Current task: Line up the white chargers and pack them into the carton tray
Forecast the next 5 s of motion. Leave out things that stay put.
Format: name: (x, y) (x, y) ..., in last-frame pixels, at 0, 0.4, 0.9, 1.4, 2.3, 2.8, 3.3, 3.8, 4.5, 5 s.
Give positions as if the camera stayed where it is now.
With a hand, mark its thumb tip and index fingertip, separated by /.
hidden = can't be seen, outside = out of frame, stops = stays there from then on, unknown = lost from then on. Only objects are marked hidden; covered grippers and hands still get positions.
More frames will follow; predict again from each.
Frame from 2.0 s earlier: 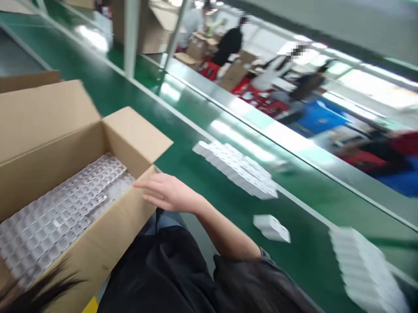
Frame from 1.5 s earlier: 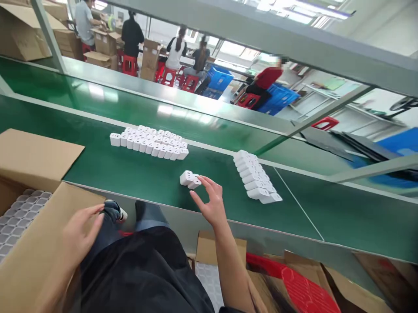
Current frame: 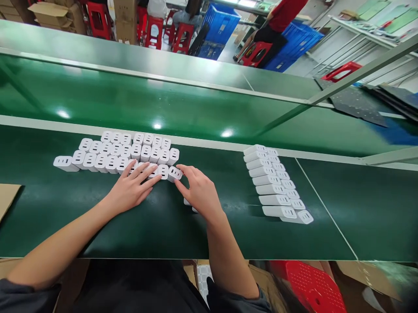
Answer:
white charger: hidden hidden hidden hidden hidden hidden hidden (130, 184) (98, 203) (91, 215)
white charger: hidden hidden hidden hidden hidden hidden hidden (119, 181) (87, 198) (88, 206)
white charger: hidden hidden hidden hidden hidden hidden hidden (102, 177) (80, 191) (87, 196)
white charger: (174, 174) (173, 177) (167, 191) (157, 207) (130, 225) (117, 220) (111, 222) stops
white charger: (162, 171) (162, 171) (161, 182) (154, 195) (139, 213) (128, 213) stops
white charger: hidden hidden hidden (149, 185) (143, 203) (141, 211) (139, 215) stops
white charger: hidden hidden hidden (145, 172) (152, 194) (153, 210) stops
left hand: (149, 186)/(162, 175) (148, 186)/(161, 176) (147, 188)/(160, 179) (145, 194)/(148, 185) (120, 227)/(141, 229) (129, 224)/(131, 197) (111, 185)/(113, 170) (101, 194)/(106, 183) (95, 218)/(80, 180) (89, 228)/(71, 185)
right hand: (177, 178)/(175, 169) (181, 181)/(167, 167) (172, 193)/(160, 174) (162, 204)/(162, 178) (154, 208)/(147, 198) (145, 220)/(136, 201) (138, 170)/(122, 164) (134, 187)/(117, 179) (102, 213)/(90, 194) (89, 206)/(86, 196)

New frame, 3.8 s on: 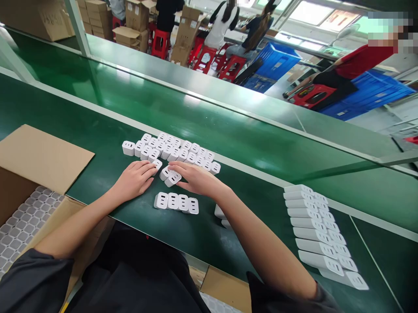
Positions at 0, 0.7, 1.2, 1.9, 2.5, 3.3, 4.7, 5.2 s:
white charger: (129, 148) (129, 148) (129, 148) (129, 148) (129, 148) (129, 148) (95, 168) (103, 182)
white charger: hidden hidden hidden hidden hidden (118, 171) (105, 174) (114, 185)
white charger: hidden hidden hidden hidden hidden hidden (116, 177) (122, 188)
white charger: hidden hidden hidden hidden hidden hidden (127, 178) (131, 186)
white charger: (173, 178) (145, 184) (139, 192) (132, 190) (134, 193) (134, 193) (134, 193) (142, 192)
white charger: (165, 173) (141, 177) (141, 183) (140, 192) (145, 193) (145, 193) (145, 193) (152, 193)
white charger: (157, 164) (139, 170) (143, 175) (150, 195) (154, 197) (154, 197) (154, 197) (161, 199)
white charger: (161, 201) (161, 201) (161, 201) (161, 201) (161, 201) (161, 201) (161, 201) (170, 202)
left hand: (153, 177)/(158, 170) (143, 195)/(143, 161) (138, 200)/(137, 162) (137, 183)/(142, 174) (139, 162)/(144, 152) (117, 171)/(125, 161) (103, 182)/(108, 155) (108, 191)/(112, 174)
right hand: (178, 182)/(166, 170) (150, 193)/(145, 175) (144, 183)/(141, 175) (147, 197)/(150, 191) (158, 158)/(146, 154) (119, 169)/(125, 166) (103, 162)/(111, 169) (114, 194)/(111, 177)

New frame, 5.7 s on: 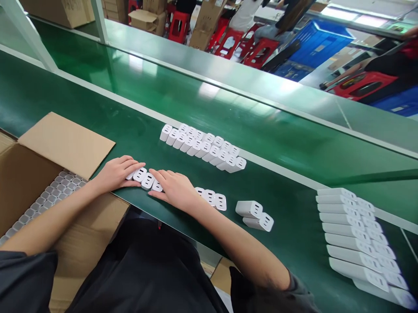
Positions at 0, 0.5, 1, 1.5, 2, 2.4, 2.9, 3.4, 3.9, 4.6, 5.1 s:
white charger: (131, 174) (139, 169) (150, 171) (134, 159) stops
white charger: (139, 175) (149, 171) (160, 176) (144, 163) stops
white charger: (148, 181) (160, 177) (173, 174) (156, 169) (156, 169) (156, 169) hidden hidden hidden hidden hidden
white charger: (157, 184) (170, 179) (185, 175) hidden hidden hidden hidden hidden hidden hidden hidden
white charger: (171, 182) (180, 182) (193, 183) hidden hidden hidden (177, 177) (175, 177) stops
white charger: (181, 186) (189, 187) (199, 192) hidden hidden hidden (184, 176) (183, 175) (182, 176) stops
white charger: (191, 193) (199, 196) (212, 198) hidden hidden hidden (195, 184) (194, 184) (196, 181) (213, 196) (213, 196)
white charger: (203, 197) (212, 199) (225, 203) (200, 193) (200, 192) (201, 192) (205, 192) (201, 192) (204, 188) (225, 201) (225, 201)
white charger: (198, 199) (198, 199) (198, 199) (198, 199) (198, 199) (198, 199) (198, 199) (205, 202) (216, 204) (236, 206) (236, 206)
white charger: (210, 198) (210, 198) (210, 198) (210, 198) (210, 198) (210, 198) (218, 204) hidden hidden (252, 201) (250, 199)
white charger: (221, 202) (221, 202) (221, 202) (221, 202) (221, 202) (226, 211) (233, 209) hidden hidden (269, 212) (269, 208)
white charger: (250, 209) (250, 209) (250, 209) (250, 209) (250, 209) (250, 209) (250, 209) (250, 209) (250, 209) (264, 215) (277, 220)
white charger: (261, 222) (261, 222) (261, 222) (261, 222) (261, 222) (261, 222) (261, 222) (261, 222) (261, 222) (273, 226) (283, 229)
left hand: (141, 184)/(144, 164) (147, 185)/(156, 160) (164, 188)/(170, 165) (199, 202)/(205, 183) (201, 199)/(201, 185) (202, 200)/(201, 186) (187, 196)/(194, 171) (184, 188)/(190, 166) (185, 183)/(189, 167) stops
right hand: (149, 193)/(151, 172) (191, 204)/(193, 176) (203, 207)/(210, 179) (227, 216)/(230, 188) (234, 215)/(231, 192) (232, 212)/(226, 193) (223, 209)/(224, 186) (197, 201)/(201, 179) (195, 186)/(200, 173) (256, 212)/(264, 193) (257, 219)/(271, 194)

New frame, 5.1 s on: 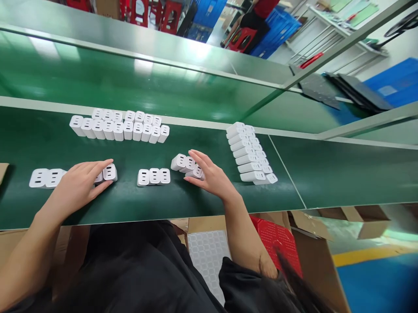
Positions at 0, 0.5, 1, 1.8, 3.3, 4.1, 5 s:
white charger: hidden hidden hidden hidden (87, 182) (86, 181) (77, 191)
white charger: (98, 176) (94, 173) (94, 174) (97, 178) (114, 187) stops
white charger: (110, 172) (108, 171) (108, 172) (110, 173) (126, 186) stops
white charger: (143, 177) (143, 177) (143, 177) (143, 177) (136, 185) hidden hidden
white charger: (179, 162) (181, 160) (215, 134) hidden (196, 132) hidden hidden
white charger: (189, 163) hidden hidden hidden (198, 138) hidden hidden
white charger: (197, 170) hidden hidden hidden (201, 144) hidden hidden
white charger: (201, 176) hidden hidden hidden (203, 151) hidden hidden
left hand: (111, 180)/(112, 161) (105, 179)/(108, 160) (105, 180)/(109, 161) (111, 183)/(110, 161) (107, 200)/(92, 165) (102, 198)/(84, 163) (84, 199)/(63, 172)
right hand: (186, 177)/(188, 152) (175, 163)/(180, 150) (215, 132)/(223, 128) (208, 128)/(216, 115) (127, 193)/(124, 176) (125, 195)/(118, 176) (110, 193)/(105, 175)

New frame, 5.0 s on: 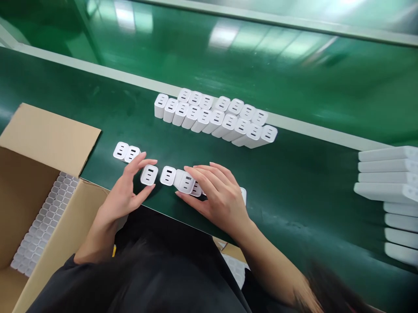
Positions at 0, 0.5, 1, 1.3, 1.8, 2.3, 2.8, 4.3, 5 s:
white charger: (121, 150) (121, 150) (121, 150) (121, 150) (126, 158) (157, 179) (157, 178) (156, 177) (154, 176)
white charger: (133, 154) (133, 154) (133, 154) (133, 154) (139, 159) (170, 181) (170, 181) (170, 180) (168, 177)
white charger: (149, 175) (170, 215) (184, 216) (183, 213) (186, 212) (186, 213) (187, 214) (186, 212) (295, 218)
white charger: (185, 183) (191, 225) (198, 222) (197, 223) (200, 221) (201, 222) (201, 223) (200, 222) (311, 237)
left hand: (153, 185)/(146, 153) (173, 225)/(175, 195) (183, 230)/(191, 199) (139, 186)/(125, 163) (142, 173)/(146, 155) (169, 192)/(175, 173) (170, 192)/(174, 172) (172, 191)/(175, 171) (166, 187)/(173, 166)
right hand: (180, 189)/(184, 170) (187, 230)/(186, 208) (182, 221)/(187, 200) (180, 216)/(183, 199) (182, 215)/(185, 198) (183, 215)/(186, 196) (183, 217)/(187, 196) (182, 215)/(188, 191) (282, 218)/(313, 210)

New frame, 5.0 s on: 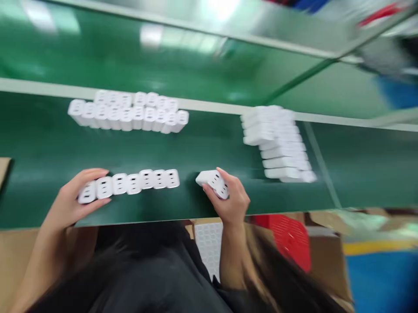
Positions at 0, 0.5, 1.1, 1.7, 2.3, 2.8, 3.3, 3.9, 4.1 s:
white charger: (88, 192) (88, 192) (88, 192) (106, 191) hidden hidden (89, 191) stops
white charger: (104, 187) (104, 187) (104, 187) (120, 187) (120, 189) (121, 189) (105, 189) stops
white charger: (210, 180) (257, 150) stops
white charger: (120, 183) (120, 183) (120, 183) (134, 186) (134, 187) (134, 186) (119, 187) stops
white charger: (221, 189) (256, 159) stops
white charger: (133, 183) (133, 183) (133, 183) (147, 181) (147, 184) (146, 184) (133, 185) stops
white charger: (146, 179) (146, 179) (146, 179) (159, 181) (160, 185) (159, 185) (145, 184) stops
white charger: (159, 179) (159, 179) (159, 179) (171, 184) hidden hidden (158, 184) stops
right hand: (204, 183)/(216, 169) (257, 145)/(277, 140) (166, 200)/(161, 168) (152, 193)/(149, 171) (148, 192)/(143, 174) (148, 191)/(142, 173) (149, 196)/(144, 172) (148, 193)/(144, 171) (148, 193)/(145, 172)

